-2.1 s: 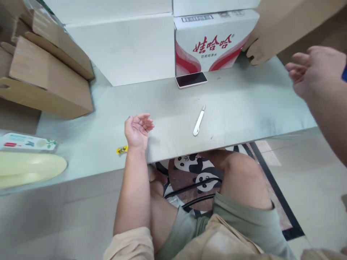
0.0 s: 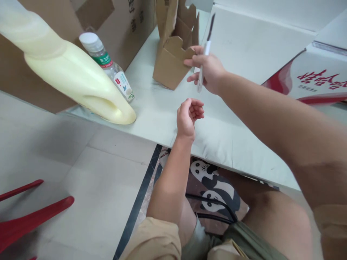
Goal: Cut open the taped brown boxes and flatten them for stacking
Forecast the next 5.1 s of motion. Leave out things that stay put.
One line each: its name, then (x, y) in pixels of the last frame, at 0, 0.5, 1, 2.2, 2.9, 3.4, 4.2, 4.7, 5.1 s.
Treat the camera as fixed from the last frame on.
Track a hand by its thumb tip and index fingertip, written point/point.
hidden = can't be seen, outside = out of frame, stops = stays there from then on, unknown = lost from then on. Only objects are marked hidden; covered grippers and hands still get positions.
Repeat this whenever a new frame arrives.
white utility knife: (205, 54) outside (346, 154) (344, 153) (346, 151) (312, 146) (339, 155) (341, 157) (316, 146)
taped brown cardboard box: (175, 49) (256, 119) (256, 125) (251, 129) (246, 128) (236, 104) (251, 115) (238, 122) (232, 122)
left hand: (186, 94)/(200, 106) (207, 95)/(212, 94) (237, 105)/(248, 103) (251, 109)/(245, 100) (242, 112)/(247, 107) (218, 102)/(216, 98) (247, 137)/(239, 136) (258, 128)/(262, 118) (258, 128)/(267, 118)
right hand: (193, 59)/(189, 51) (327, 130)/(319, 130) (318, 143)/(319, 127) (322, 151)/(311, 137) (327, 153)/(318, 130) (301, 146)/(293, 125) (327, 155)/(305, 136) (334, 154)/(298, 143) (317, 142)/(312, 140)

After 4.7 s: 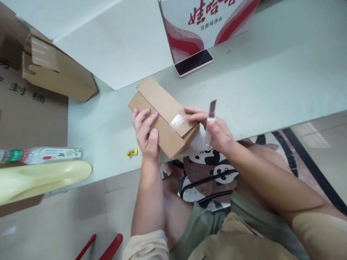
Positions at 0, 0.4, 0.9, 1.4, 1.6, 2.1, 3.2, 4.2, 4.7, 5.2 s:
white utility knife: (210, 124) (215, 109) (247, 122) (221, 157) (214, 156) (208, 152) hidden (221, 159) (221, 114) (212, 118)
taped brown cardboard box: (164, 118) (163, 118) (168, 115) (168, 114) (168, 115) (168, 113) (174, 115) (174, 115) (170, 118) (161, 109)
left hand: (154, 131)/(156, 115) (153, 131)/(157, 114) (157, 128)/(162, 113) (158, 130)/(164, 112) (158, 129)/(164, 112) (160, 129)/(165, 113) (163, 131)/(170, 115) (163, 130)/(170, 115) (159, 135)/(163, 120) (123, 130)/(137, 126)
right hand: (208, 122)/(188, 123) (217, 102)/(217, 99) (228, 107)/(219, 113) (194, 144)/(193, 145) (192, 143)/(190, 147) (192, 139)/(189, 144) unknown

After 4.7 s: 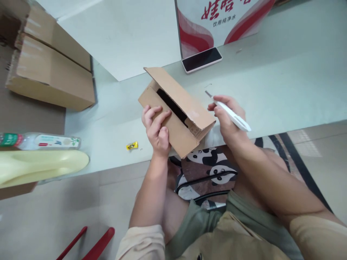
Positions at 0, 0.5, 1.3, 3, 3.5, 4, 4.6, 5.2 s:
white utility knife: (229, 112) (217, 116) (227, 116) (241, 105) (247, 107) (233, 107) (239, 106) (239, 113)
taped brown cardboard box: (177, 112) (167, 103) (183, 97) (174, 134) (183, 138) (174, 127) (161, 104) (167, 108)
left hand: (164, 128)/(169, 113) (126, 121)/(141, 118) (158, 124)/(158, 112) unknown
right hand: (213, 106)/(212, 99) (203, 115)/(203, 110) (203, 118)/(221, 102) (221, 104)/(227, 97) (218, 104)/(219, 105) (212, 107)/(212, 102) (221, 95)/(214, 101) (209, 107)/(208, 110)

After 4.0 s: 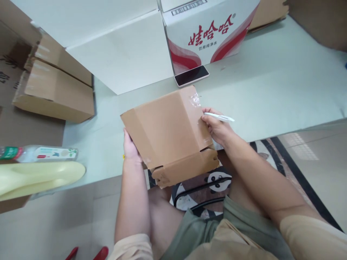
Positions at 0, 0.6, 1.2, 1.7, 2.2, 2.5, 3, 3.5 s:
white utility knife: (219, 117) (223, 117) (222, 123) outside (297, 68) (241, 116) (243, 118) (202, 107)
taped brown cardboard box: (169, 136) (157, 115) (161, 119) (301, 76) (266, 13) stops
right hand: (200, 118)/(201, 113) (205, 108)/(202, 112) (196, 119)/(197, 120) (321, 108)/(324, 117) (276, 61)/(273, 64) (233, 117)/(231, 111) (237, 120)/(234, 114) (187, 106)/(190, 107)

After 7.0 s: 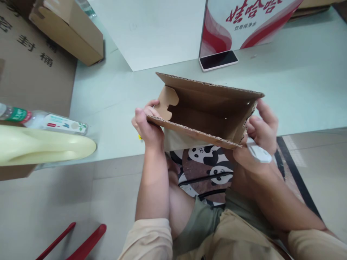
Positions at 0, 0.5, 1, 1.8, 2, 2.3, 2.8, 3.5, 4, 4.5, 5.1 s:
white utility knife: (262, 141) (255, 142) (268, 129) (250, 131) (247, 131) (240, 130) (253, 137) (243, 141) (252, 143) (262, 145) (256, 154)
taped brown cardboard box: (202, 113) (202, 113) (206, 106) (202, 113) (200, 113) (180, 95) (203, 83) (199, 100) (203, 97) stops
left hand: (130, 106)/(155, 124) (132, 108)/(157, 122) (162, 101)/(155, 95) (163, 100)/(169, 96) (153, 99)/(164, 97) (127, 101)/(140, 97) (175, 105)/(187, 112) (194, 114)/(197, 101) (196, 116)/(204, 100) stops

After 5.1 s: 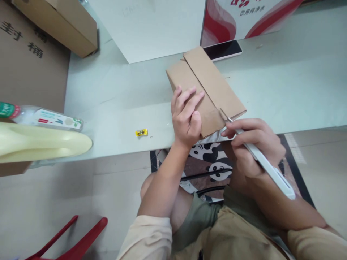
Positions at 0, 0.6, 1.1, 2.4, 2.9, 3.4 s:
white utility knife: (259, 155) (254, 147) (251, 146) (258, 149) (250, 125) (234, 127)
taped brown cardboard box: (205, 92) (206, 92) (207, 91) (207, 92) (203, 90) (189, 89)
left hand: (194, 113)/(203, 94) (196, 113)/(204, 95) (195, 113)/(203, 95) (197, 114)/(203, 94) (189, 114)/(193, 97) (151, 102)/(163, 103)
right hand: (233, 143)/(232, 149) (232, 139)/(229, 144) (229, 137)/(227, 141) (235, 139)/(234, 146) (232, 116)/(238, 110) (219, 119)/(217, 114)

